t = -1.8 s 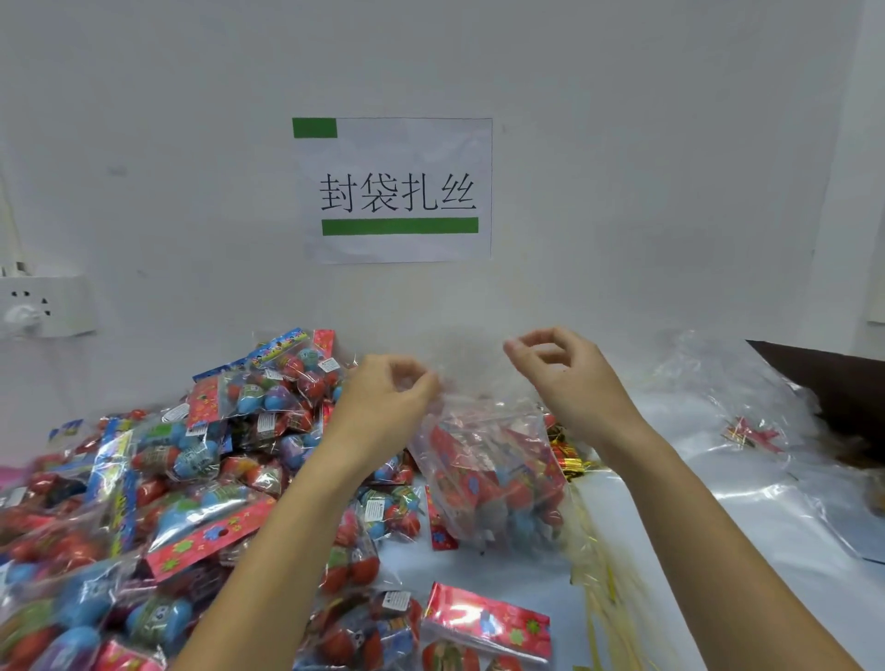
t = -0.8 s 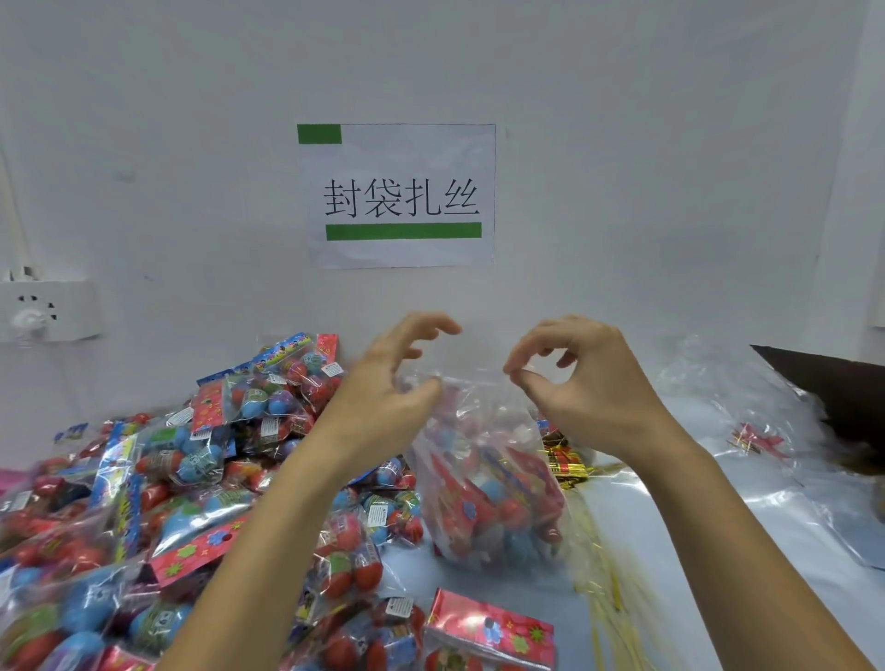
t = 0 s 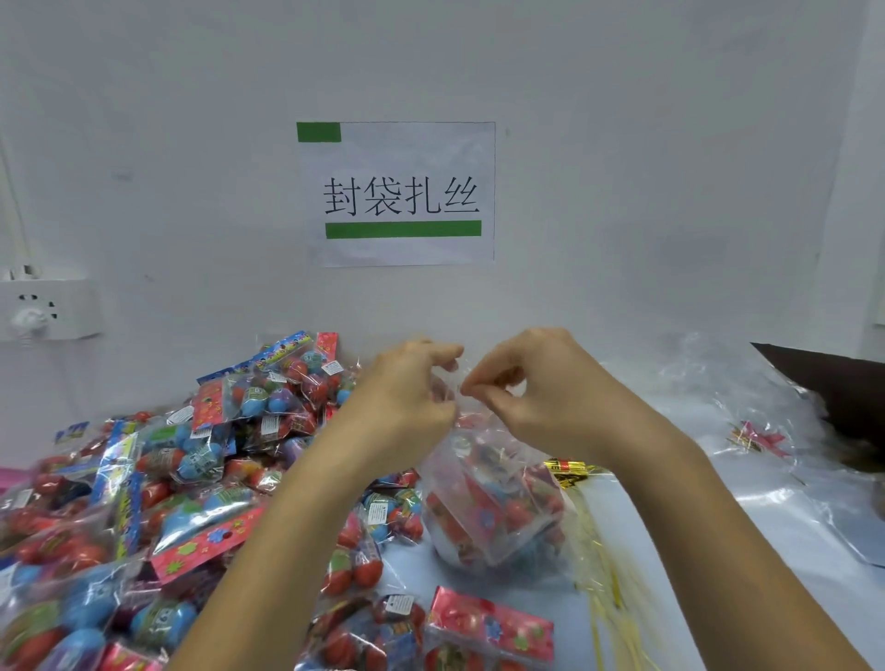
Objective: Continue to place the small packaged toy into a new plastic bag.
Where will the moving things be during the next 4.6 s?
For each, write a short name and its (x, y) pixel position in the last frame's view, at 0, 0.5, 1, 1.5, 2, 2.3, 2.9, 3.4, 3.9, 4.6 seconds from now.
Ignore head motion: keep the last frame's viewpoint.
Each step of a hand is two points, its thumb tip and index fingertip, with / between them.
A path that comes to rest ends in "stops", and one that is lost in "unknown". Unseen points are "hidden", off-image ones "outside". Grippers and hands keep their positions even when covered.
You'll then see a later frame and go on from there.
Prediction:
clear plastic bag of packaged toys: (492, 484) (478, 500) (487, 502) (480, 512) (484, 491) (480, 499) (480, 498) (482, 500) (482, 495) (495, 478)
left hand: (451, 391)/(463, 334) (430, 396)/(466, 335) (424, 394)/(457, 342) (421, 390)/(457, 335) (454, 385)/(481, 325) (479, 393)/(500, 334) (450, 392)/(489, 341) (454, 397)/(495, 344) (418, 379)/(440, 334) (440, 397)/(417, 435)
right hand: (477, 382)/(455, 402) (488, 458)/(487, 466) (495, 438)/(504, 455) (478, 472)/(495, 470) (522, 415)/(499, 424) (515, 456)/(497, 460) (533, 464)/(530, 474) (533, 458)/(533, 458) (489, 411)/(487, 424) (580, 359)/(570, 376)

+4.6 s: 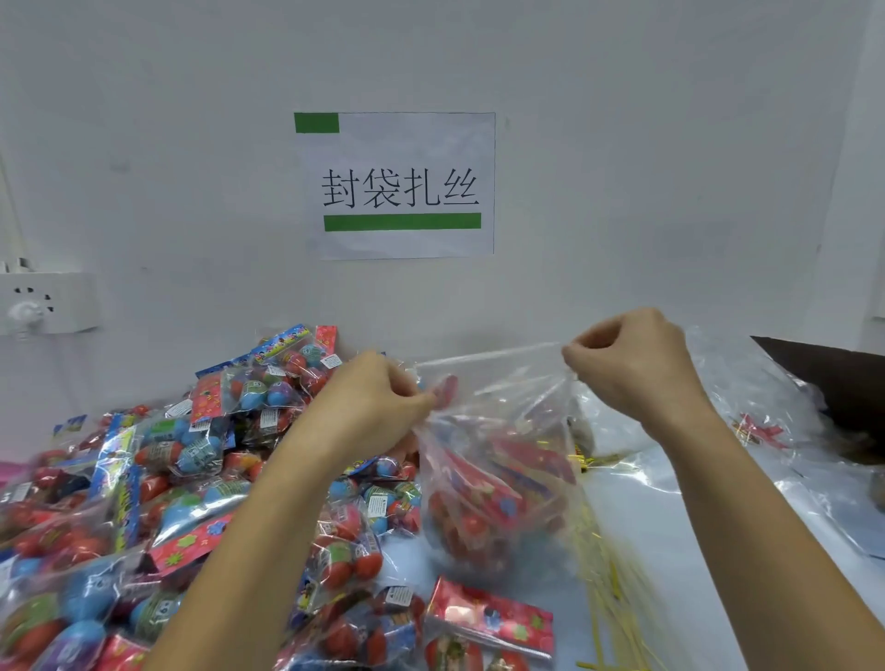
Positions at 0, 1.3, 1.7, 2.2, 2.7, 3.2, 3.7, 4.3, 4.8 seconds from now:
clear plastic bag of packaged toys: (495, 470) (502, 478) (507, 468) (460, 433) (460, 421) (475, 431) (479, 432) (496, 438) (510, 430)
left hand: (439, 389)/(417, 428) (500, 493)/(481, 450) (479, 402)/(500, 395) (387, 359)/(419, 366) (401, 336)/(436, 350) (446, 341)/(480, 363) (450, 349)/(485, 366) (481, 512)/(475, 410) (532, 464)/(501, 395)
right hand: (580, 351)/(570, 369) (575, 347)/(558, 347) (555, 341)/(536, 327) (523, 511)/(479, 413) (451, 459)/(442, 390) (450, 467)/(451, 448) (434, 460)/(437, 434) (477, 403)/(468, 390) (476, 403)/(473, 397)

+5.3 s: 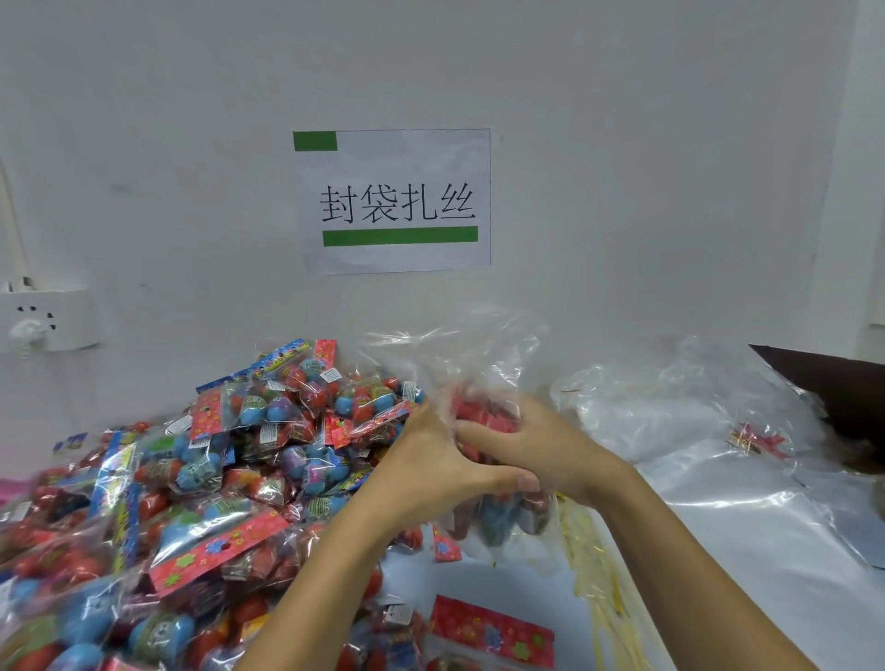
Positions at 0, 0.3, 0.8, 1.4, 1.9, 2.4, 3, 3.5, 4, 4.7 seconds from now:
clear plastic bag of packaged toys: (495, 450) (492, 457) (479, 505) (484, 499) (487, 519) (493, 528) (494, 519) (509, 526) (512, 522) (483, 498)
left hand: (534, 487)/(502, 401) (533, 456)/(506, 407) (482, 457)/(486, 472) (470, 445)/(488, 446) (484, 460)/(476, 472) (478, 464)/(518, 481) (485, 466)/(522, 458) (511, 475)/(522, 468) (492, 442)/(526, 477) (463, 412)/(478, 440)
right hand: (453, 426)/(444, 425) (465, 379)/(436, 433) (422, 417)/(427, 497) (425, 423)/(481, 498) (468, 417)/(472, 422) (474, 395)/(477, 397) (466, 490)/(453, 462) (494, 418)/(471, 461) (494, 417)/(484, 453) (470, 426)/(461, 443)

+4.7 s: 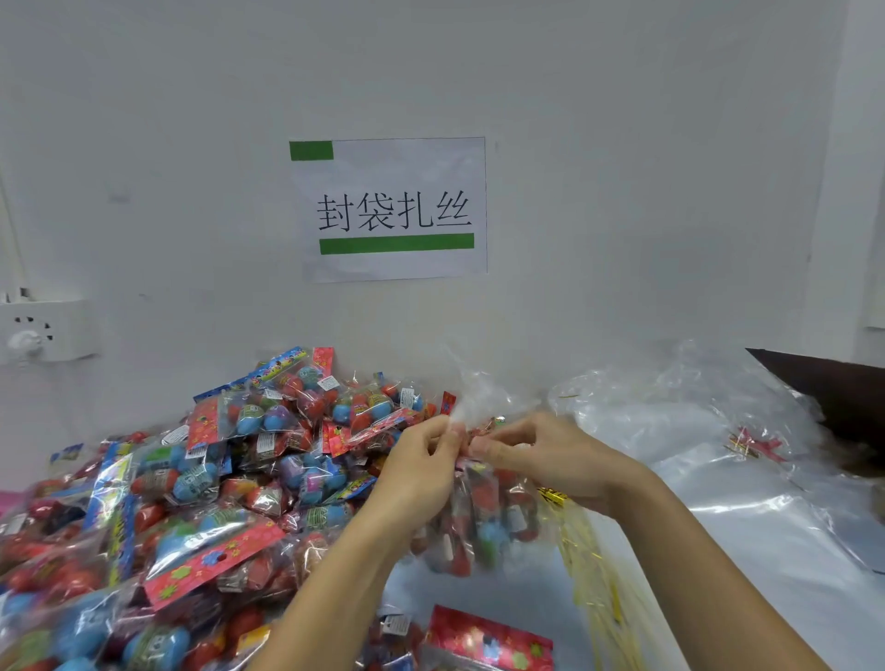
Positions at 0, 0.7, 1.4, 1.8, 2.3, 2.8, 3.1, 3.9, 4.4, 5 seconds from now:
clear plastic bag of packaged toys: (480, 506) (481, 509) (478, 511) (473, 521) (488, 511) (517, 463) (525, 443) (477, 438) (493, 445) (476, 495)
left hand: (459, 420)/(475, 448) (465, 431)/(490, 457) (471, 412)/(497, 447) (475, 421)/(508, 452) (479, 428)/(490, 432) (501, 579)/(487, 401) (533, 506)/(519, 416) (436, 447)/(450, 443) (522, 481)/(467, 389) (440, 470)/(473, 466)
right hand: (466, 434)/(457, 451) (457, 426)/(482, 443) (461, 421)/(442, 420) (462, 426)/(459, 430) (473, 412)/(483, 438) (536, 374)/(543, 396) (542, 361)/(544, 380) (515, 363)/(515, 404) (510, 375)/(511, 410) (488, 416)/(513, 441)

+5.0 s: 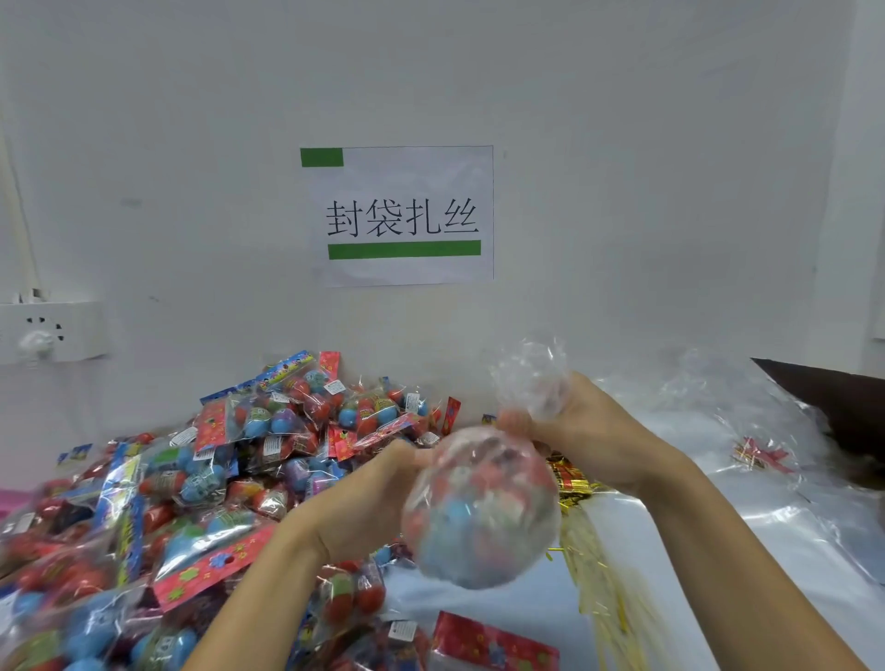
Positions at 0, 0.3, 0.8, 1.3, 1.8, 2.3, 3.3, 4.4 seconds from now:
clear plastic bag of packaged toys: (484, 501) (514, 486) (506, 497) (501, 494) (480, 510) (461, 507) (429, 499) (448, 509)
left hand: (447, 476)/(480, 472) (458, 412)/(467, 412) (517, 482)/(515, 445) (479, 490)/(498, 429) (478, 399)/(498, 392) (436, 408)/(461, 395) (401, 389)/(410, 403) (435, 389)/(427, 382)
right hand: (496, 422)/(522, 448) (499, 404)/(541, 439) (503, 423)/(514, 441) (491, 436)/(488, 448) (464, 432)/(455, 419) (440, 432)/(431, 422) (541, 528)/(544, 533) (466, 433)/(465, 448)

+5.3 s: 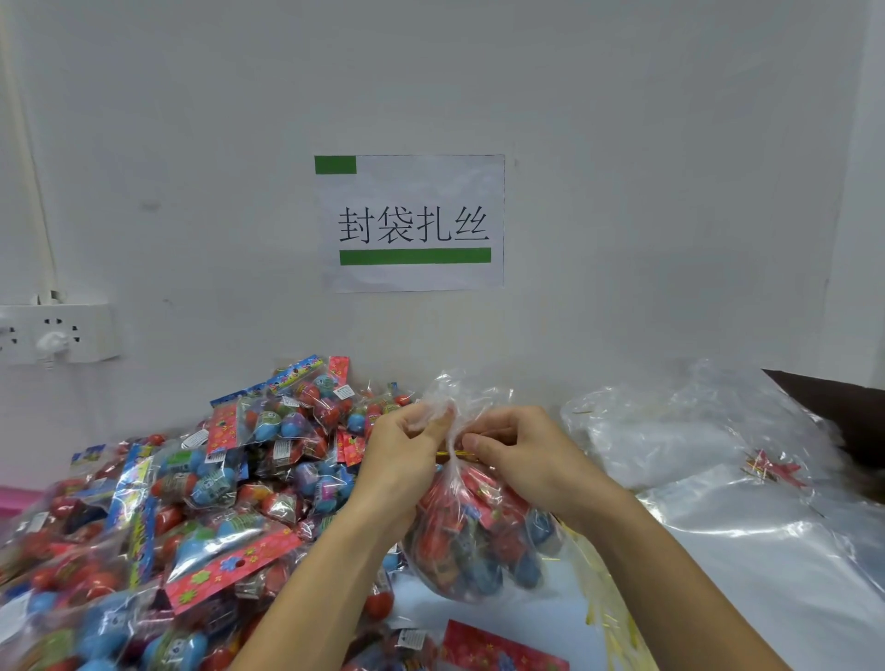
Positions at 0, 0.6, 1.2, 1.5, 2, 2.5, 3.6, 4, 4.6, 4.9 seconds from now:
clear plastic bag of packaged toys: (473, 526) (473, 527) (486, 518) (494, 519) (501, 527) (499, 527) (497, 527) (501, 503) (507, 509) (506, 514)
gold twist tie: (455, 454) (457, 452) (469, 435) (475, 437) (462, 443) (458, 442) (460, 450) (492, 424) (487, 424) (486, 430)
left hand: (455, 401)/(461, 407) (445, 403)/(464, 416) (454, 383)/(474, 402) (464, 387)/(480, 400) (466, 388)/(486, 405) (464, 390)/(475, 417) (461, 393)/(472, 424) (467, 405)/(475, 410) (490, 432)/(500, 430) (476, 436)/(498, 431)
right hand: (460, 436)/(445, 445) (462, 434)/(450, 432) (483, 422)/(467, 433) (475, 445)/(464, 438) (474, 443)/(465, 442) (463, 433)/(464, 450) (469, 433)/(486, 461) (502, 411)/(514, 447) (495, 421)/(492, 454) (496, 426)/(497, 462)

